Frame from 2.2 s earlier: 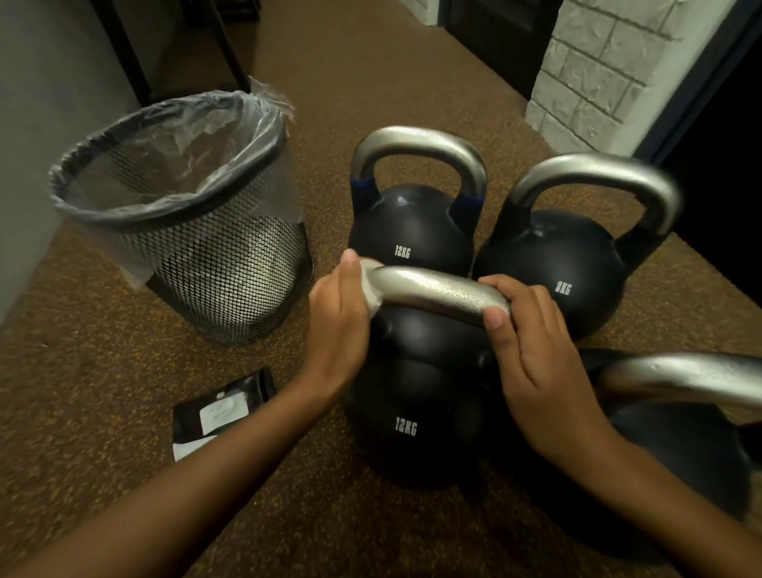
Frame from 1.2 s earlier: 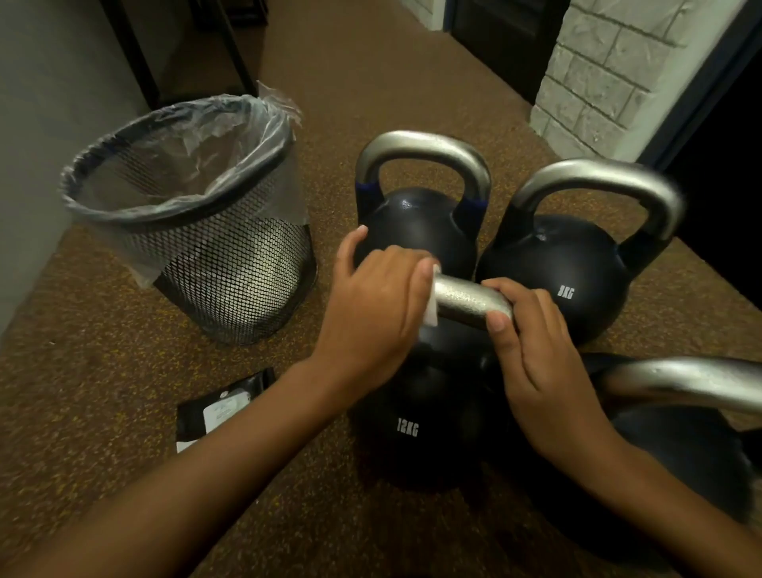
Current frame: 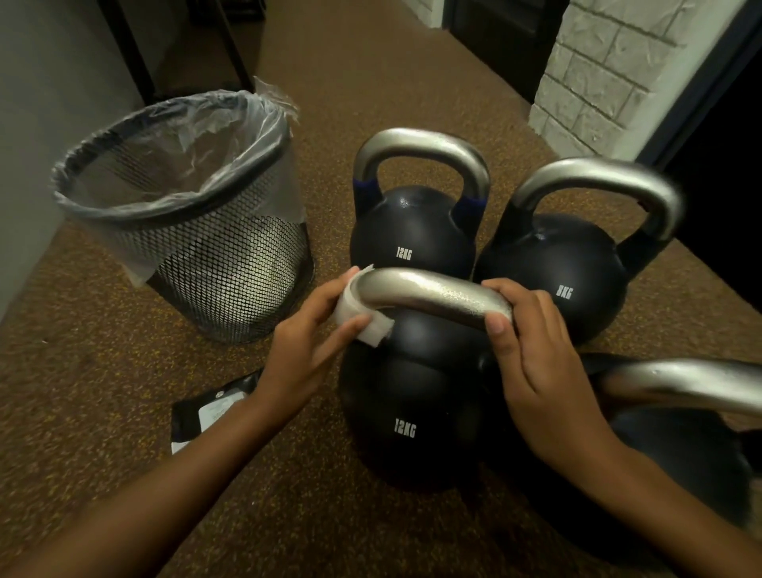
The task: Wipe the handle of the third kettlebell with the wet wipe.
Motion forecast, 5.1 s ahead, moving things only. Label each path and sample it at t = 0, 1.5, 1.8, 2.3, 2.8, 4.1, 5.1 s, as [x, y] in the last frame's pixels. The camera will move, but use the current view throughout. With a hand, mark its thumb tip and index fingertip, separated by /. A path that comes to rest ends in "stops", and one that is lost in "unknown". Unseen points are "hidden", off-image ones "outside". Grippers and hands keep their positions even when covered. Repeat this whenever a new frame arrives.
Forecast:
white wet wipe: [360, 310] [382, 284] [413, 290] [385, 296] [452, 314] [360, 302] [451, 302]
left hand: [366, 312]/[363, 268] [380, 233]/[391, 280] [399, 260]/[418, 261] [359, 275]/[395, 253] [443, 263]/[442, 270] [380, 317]/[357, 268] [444, 311]/[456, 277]

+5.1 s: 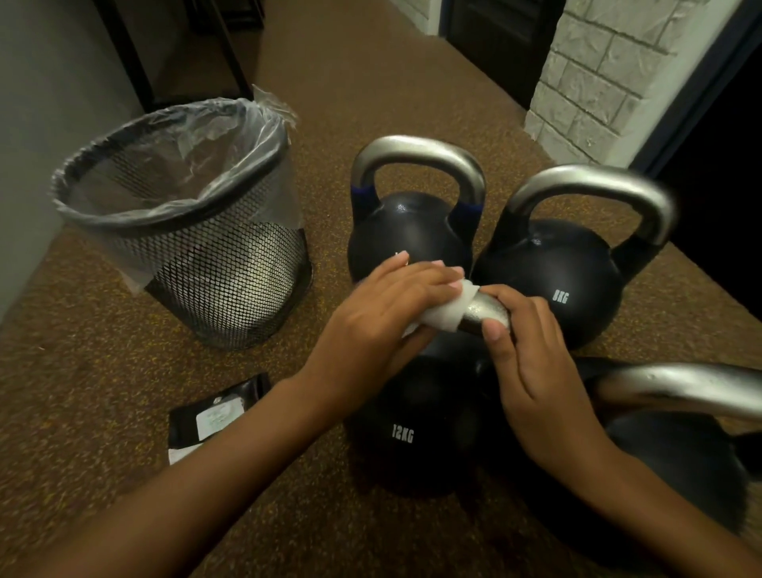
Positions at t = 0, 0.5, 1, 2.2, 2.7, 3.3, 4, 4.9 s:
white wet wipe: [448, 307] [369, 303] [349, 304] [392, 305] [377, 291] [359, 296] [481, 312] [501, 334]
left hand: [440, 316]/[453, 283] [368, 260]/[396, 276] [364, 283]/[376, 294] [409, 258]/[391, 289] [386, 261]/[400, 294] [354, 258]/[384, 286] [466, 289]/[459, 293] [400, 245]/[406, 291]
right hand: [491, 321]/[475, 286] [492, 321]/[476, 285] [492, 323]/[475, 287] [493, 325]/[475, 289] [492, 324]/[476, 288] [492, 325]/[474, 289] [500, 319]/[474, 291] [513, 276]/[477, 314]

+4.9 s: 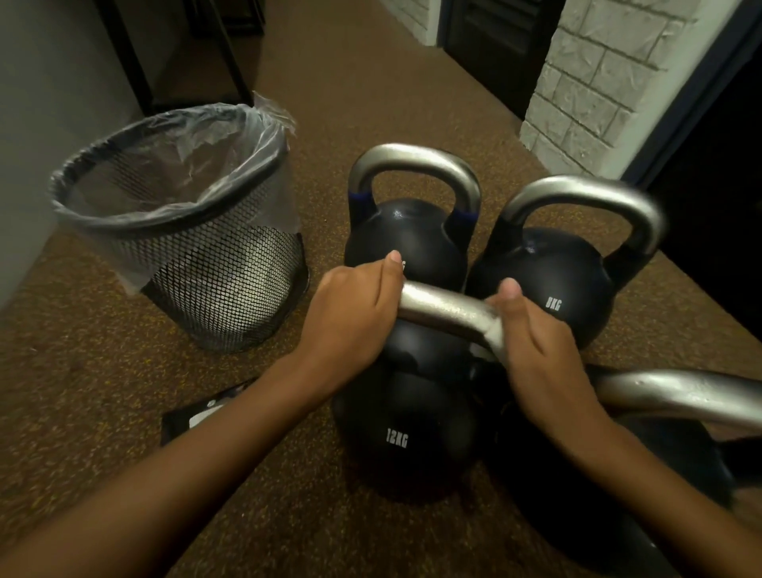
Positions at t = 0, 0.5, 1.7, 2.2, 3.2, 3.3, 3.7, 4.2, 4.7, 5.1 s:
white wet wipe: [494, 340] [452, 322] hidden hidden [491, 348] [488, 351] [473, 335] [502, 343] [514, 357] [515, 347]
right hand: [506, 283]/[471, 320] [447, 266]/[443, 303] [445, 298]/[445, 292] [407, 286]/[427, 303] [499, 297]/[471, 323] [496, 307]/[467, 313] [461, 278]/[458, 319] [495, 360]/[502, 289] [485, 361]/[526, 336] [485, 359]/[513, 332]

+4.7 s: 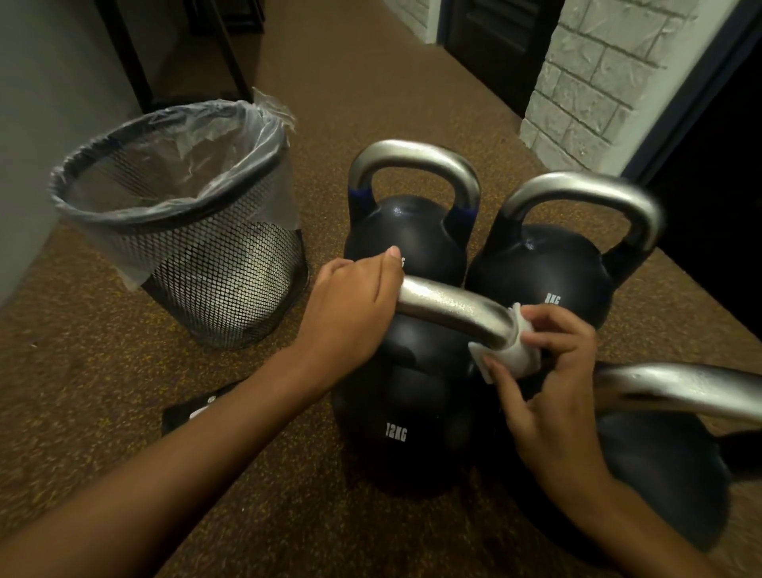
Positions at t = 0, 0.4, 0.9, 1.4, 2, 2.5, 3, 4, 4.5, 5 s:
white wet wipe: [512, 350] [513, 341] [489, 322] [487, 323] [477, 328] [493, 324] [485, 328] [469, 336] [478, 346] [486, 344]
right hand: [484, 355]/[524, 330] [483, 353]/[511, 326] [475, 338]/[482, 290] [472, 339]/[485, 288] [475, 332]/[477, 278] [484, 340]/[498, 273] [440, 324]/[433, 264] [457, 270]/[473, 298] [475, 229]/[455, 311] [441, 287]/[439, 279]

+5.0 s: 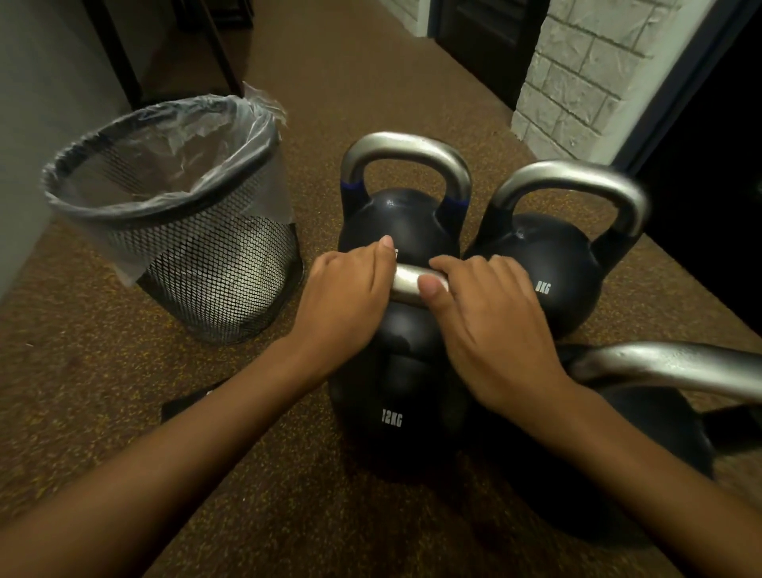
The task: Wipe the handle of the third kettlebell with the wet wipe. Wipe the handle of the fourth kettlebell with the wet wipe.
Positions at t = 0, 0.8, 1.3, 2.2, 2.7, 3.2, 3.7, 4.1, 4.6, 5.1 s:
white wet wipe: [477, 328] [490, 324] [487, 317] [483, 306] [627, 276] [736, 339] [728, 376] [656, 368] [611, 371] [642, 369]
left hand: [389, 235]/[396, 276] [383, 235]/[391, 279] [388, 239]/[399, 273] [441, 239]/[424, 286] [679, 231]/[676, 273] [753, 314]/outside [739, 398]/outside [651, 390]/[667, 337] [624, 391]/[615, 351] [647, 392]/[661, 356]
right hand: [431, 272]/[430, 267] [486, 335]/[502, 269] [379, 291]/[410, 238] [485, 306]/[489, 232] [629, 271]/[730, 153] outside/[723, 345] outside/[729, 353] outside/[734, 368] outside/[735, 371] outside/[728, 365]

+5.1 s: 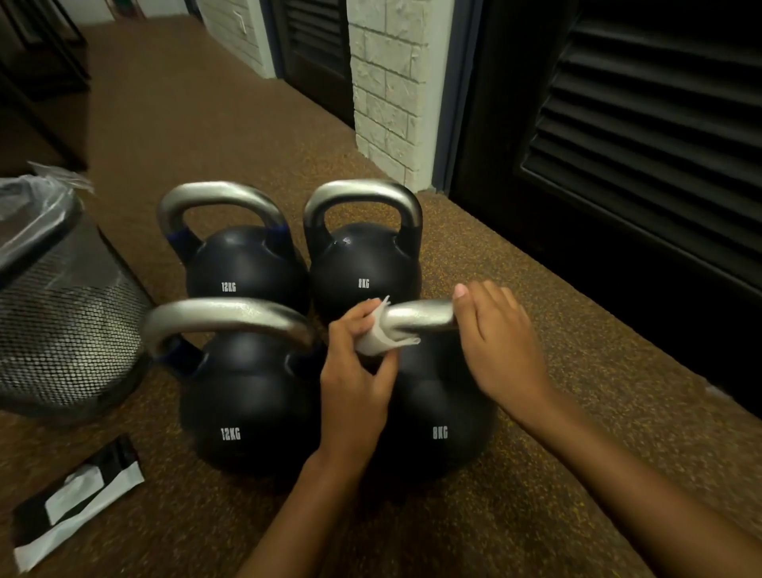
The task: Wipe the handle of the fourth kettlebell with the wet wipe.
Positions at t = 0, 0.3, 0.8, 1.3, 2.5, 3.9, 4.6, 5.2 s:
white wet wipe: [381, 330] [364, 353] [373, 336] [375, 336] [371, 335] [439, 322] [405, 322] [395, 325]
left hand: [399, 346]/[378, 317] [389, 358]/[355, 344] [392, 349]/[365, 325] [394, 349]/[367, 322] [349, 302]/[379, 314] [427, 293]/[423, 288] [395, 292]/[394, 321] [379, 294]/[397, 321]

